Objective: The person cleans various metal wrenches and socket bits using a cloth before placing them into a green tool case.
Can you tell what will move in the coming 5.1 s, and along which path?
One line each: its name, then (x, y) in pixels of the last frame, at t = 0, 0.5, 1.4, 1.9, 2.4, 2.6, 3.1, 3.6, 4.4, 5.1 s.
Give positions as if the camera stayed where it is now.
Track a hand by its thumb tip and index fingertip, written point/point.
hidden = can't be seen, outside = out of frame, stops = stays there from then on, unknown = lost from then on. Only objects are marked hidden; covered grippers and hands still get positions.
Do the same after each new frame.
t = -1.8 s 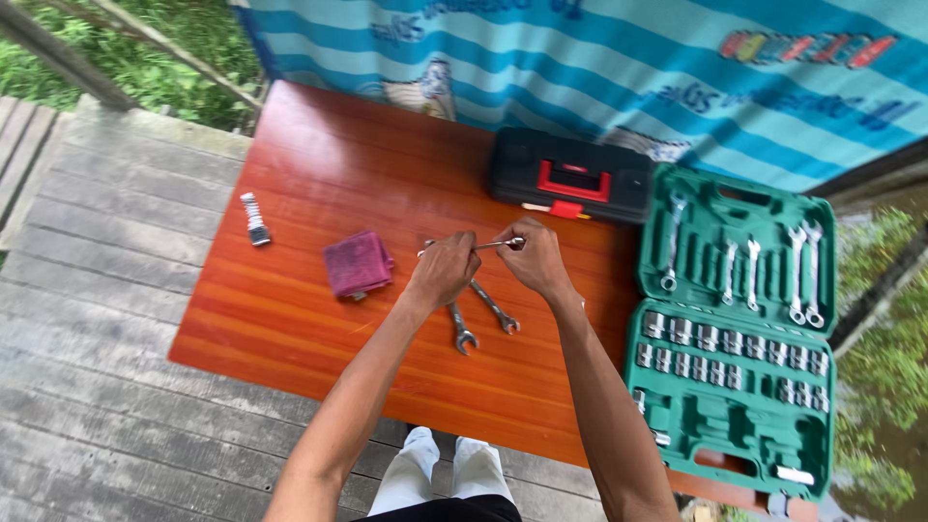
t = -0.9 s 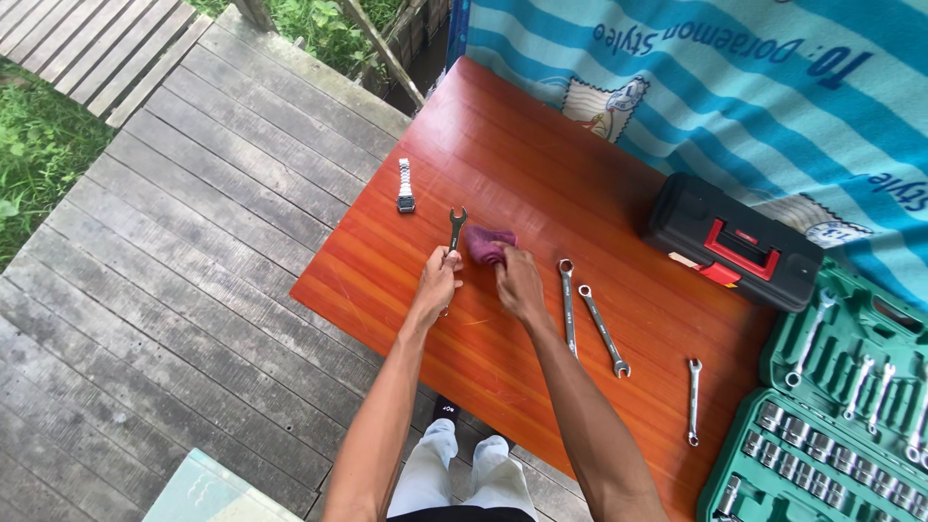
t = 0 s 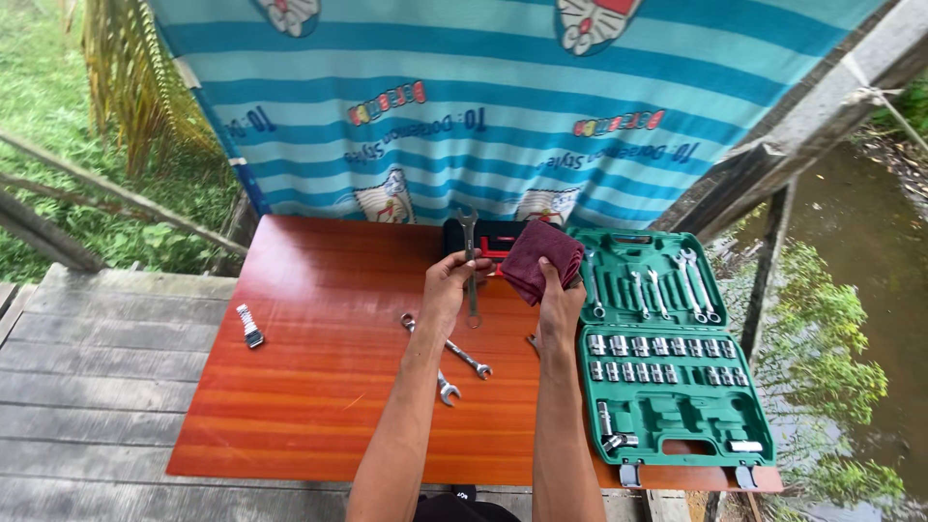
large silver combination wrench: (471, 268) (512, 264) (504, 253) (500, 252) (483, 256) (494, 266) (500, 264) (509, 266) (510, 261) (518, 258)
maroon cloth: (541, 260) (584, 265) (509, 259) (508, 257) (557, 272) (546, 277) (555, 267) (561, 262) (518, 259) (504, 261)
left hand: (472, 261)/(480, 253) (520, 259)/(518, 254) (459, 244)/(501, 241) (457, 241)/(499, 240) (446, 236)/(473, 220) (462, 242)/(496, 231) (460, 241)/(471, 256) (469, 262)/(481, 256) (473, 247)/(492, 249) (473, 259)/(487, 258)
right hand: (546, 259)/(552, 252) (570, 273)/(587, 252) (500, 284)/(487, 246) (503, 277)/(491, 239) (562, 263)/(563, 255) (553, 257)/(550, 261) (550, 258)/(555, 252) (557, 261)/(562, 253) (502, 273)/(513, 235) (490, 284)/(490, 245)

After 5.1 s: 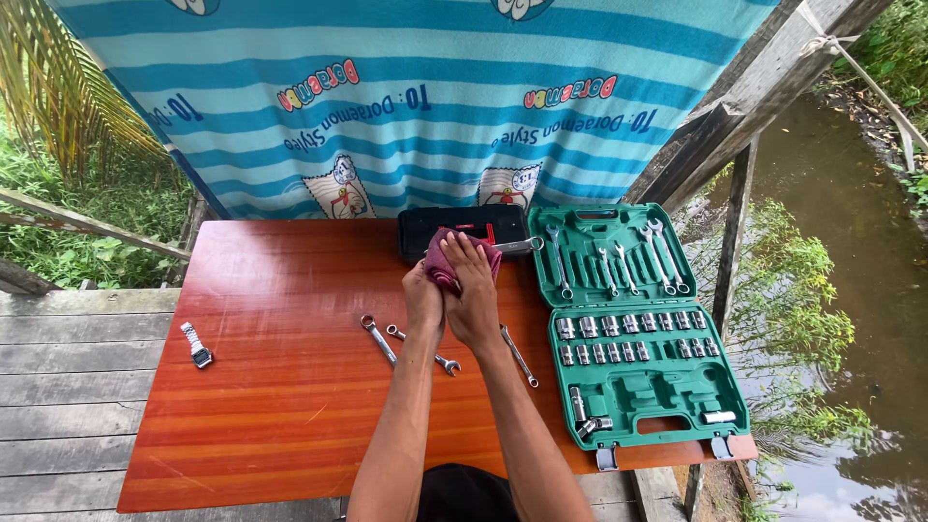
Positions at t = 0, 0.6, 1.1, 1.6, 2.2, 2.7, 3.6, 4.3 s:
large silver combination wrench: (481, 251) (478, 250) (459, 251) (474, 255) (460, 250) (468, 249) (464, 246) (462, 254)
maroon cloth: (460, 258) (455, 257) (528, 271) (529, 272) (548, 261) (455, 257) (509, 250) (526, 270)
left hand: (434, 256)/(450, 252) (431, 253)/(443, 253) (402, 245)/(424, 248) (429, 249)/(452, 247) (410, 238)/(436, 245) (419, 240)/(443, 248) (414, 240)/(441, 243) (412, 244)/(437, 248)
right hand: (451, 282)/(446, 241) (442, 279)/(440, 238) (535, 254)/(528, 260) (533, 255)/(535, 260) (553, 247)/(557, 251) (454, 277)/(453, 237) (494, 264)/(487, 225) (532, 255)/(534, 248)

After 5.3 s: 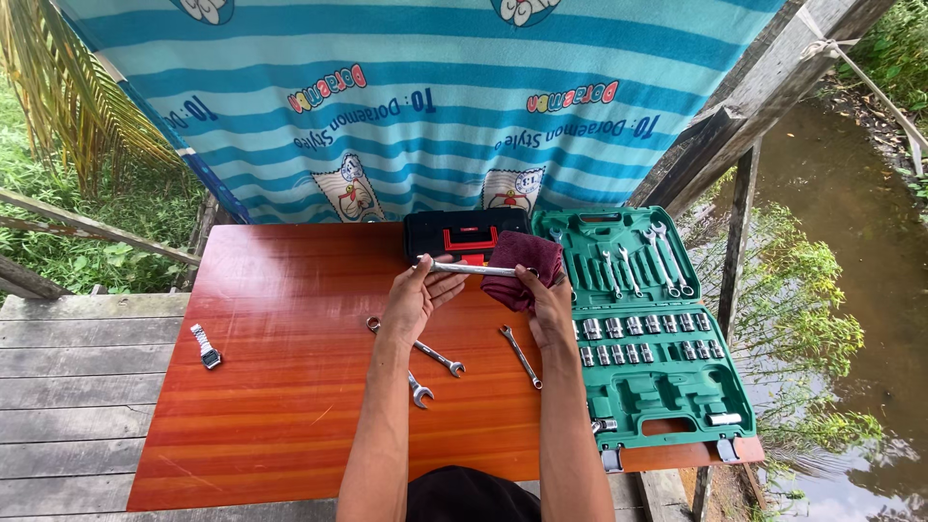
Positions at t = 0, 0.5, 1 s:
large silver combination wrench: (476, 270) (470, 256) (457, 253)
maroon cloth: (522, 268) (519, 248) (503, 254)
left hand: (425, 254)/(449, 257) (423, 253)/(450, 252) (399, 250)/(428, 250)
right hand: (521, 268)/(531, 255) (501, 251)/(526, 222) (495, 269)/(487, 231)

